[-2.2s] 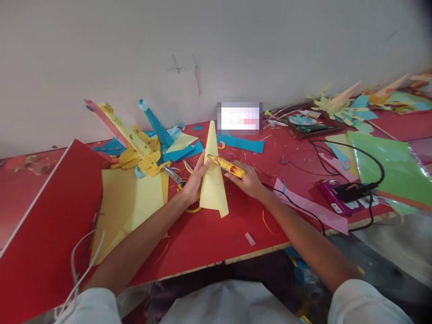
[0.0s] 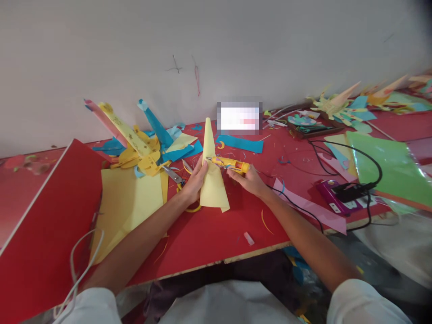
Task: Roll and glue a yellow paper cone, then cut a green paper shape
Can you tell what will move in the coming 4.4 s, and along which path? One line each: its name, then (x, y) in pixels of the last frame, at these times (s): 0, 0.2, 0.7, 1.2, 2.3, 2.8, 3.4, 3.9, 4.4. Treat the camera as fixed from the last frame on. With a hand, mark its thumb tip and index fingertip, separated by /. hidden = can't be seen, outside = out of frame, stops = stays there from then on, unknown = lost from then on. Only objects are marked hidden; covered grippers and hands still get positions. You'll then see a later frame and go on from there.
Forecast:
left hand: (208, 160)/(208, 153) (208, 159)/(209, 153) (210, 160)/(209, 153) (216, 168)/(207, 151) (222, 174)/(212, 153) (213, 164)/(208, 151) (208, 160)/(208, 152) (213, 164)/(210, 154) (215, 168)/(206, 152)

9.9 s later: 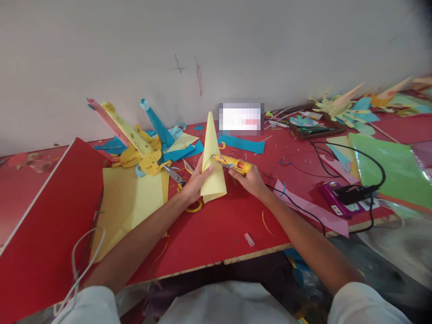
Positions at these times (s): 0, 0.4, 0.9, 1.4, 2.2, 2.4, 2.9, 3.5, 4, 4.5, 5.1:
yellow paper cone: (212, 164) (212, 162) (212, 160) (213, 164) (212, 162) (212, 161) (213, 158) (213, 160) (212, 161) (211, 158) (196, 147)
yellow glue gun: (236, 164) (233, 167) (233, 168) (233, 166) (236, 164) (234, 167) (233, 169) (236, 165) (237, 165) (261, 170) (260, 178)
left hand: (215, 165)/(209, 152) (215, 164)/(209, 151) (216, 167)/(209, 151) (214, 165)/(211, 153) (216, 168)/(212, 155) (217, 170)/(213, 156) (217, 170)/(213, 156) (217, 171)/(213, 156) (217, 170)/(212, 156) (217, 171)/(212, 156) (205, 156)/(198, 144)
right hand: (228, 170)/(228, 169) (225, 175)/(223, 170) (224, 176)/(224, 171) (226, 172)/(227, 171) (228, 170)/(229, 170) (227, 174)/(227, 172) (226, 176)/(228, 175) (227, 172)/(227, 170) (229, 171)/(229, 170) (267, 177)/(262, 168) (216, 176)/(210, 147)

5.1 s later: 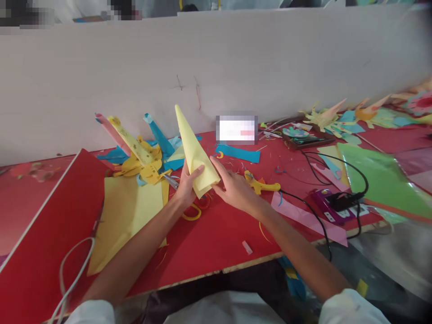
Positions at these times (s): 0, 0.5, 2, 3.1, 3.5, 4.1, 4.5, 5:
yellow paper cone: (196, 157) (213, 164) (216, 170) (216, 166) (217, 166) (214, 165) (217, 169) (216, 168)
left hand: (204, 166)/(198, 154) (165, 168)/(163, 160) (169, 172)/(165, 174) (169, 172)/(167, 174) (172, 174)/(168, 174) stops
right hand: (214, 184)/(209, 157) (239, 166)/(233, 157) (247, 160)/(243, 156) (247, 162)/(247, 157) (246, 163)/(244, 158) (243, 159)/(242, 159) (246, 159)/(246, 157) (247, 159)/(247, 157)

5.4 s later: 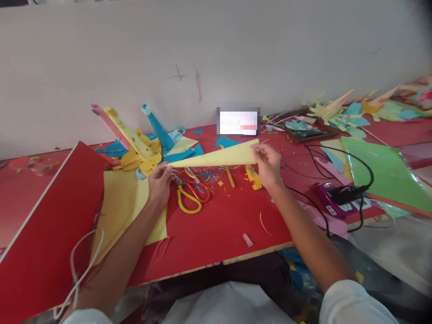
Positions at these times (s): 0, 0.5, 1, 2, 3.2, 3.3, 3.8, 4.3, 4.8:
right hand: (252, 149)/(251, 148) (248, 152)/(251, 146) (250, 151)/(251, 144) (251, 152)/(247, 144) (248, 153)/(245, 146) (244, 157)/(242, 150) (243, 157)/(242, 156) (240, 159)/(240, 152) (241, 159)/(241, 156)

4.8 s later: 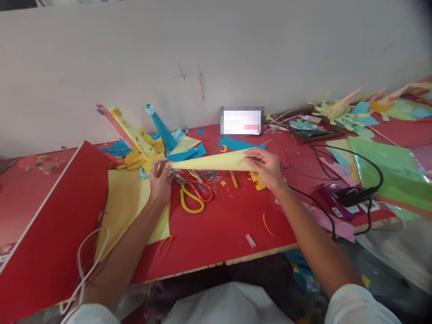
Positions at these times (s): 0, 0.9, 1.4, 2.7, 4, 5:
yellow paper cone: (216, 161) (212, 150) (208, 142) (191, 130) (227, 159) (233, 152)
yellow glue gun: (259, 181) (260, 179) (273, 165) stops
scissors with yellow and red handles: (186, 186) (186, 186) (186, 186) (228, 175) (239, 164) (241, 163)
left hand: (171, 165)/(166, 162) (167, 163)/(165, 162) (164, 163)/(162, 163) (162, 163)/(158, 164) (178, 170)/(178, 169) (191, 173)/(193, 171)
right hand: (245, 159)/(244, 155) (271, 184)/(264, 174) (255, 175)/(250, 174) (233, 197)/(230, 179) (231, 163)/(232, 167) (229, 163)/(232, 165)

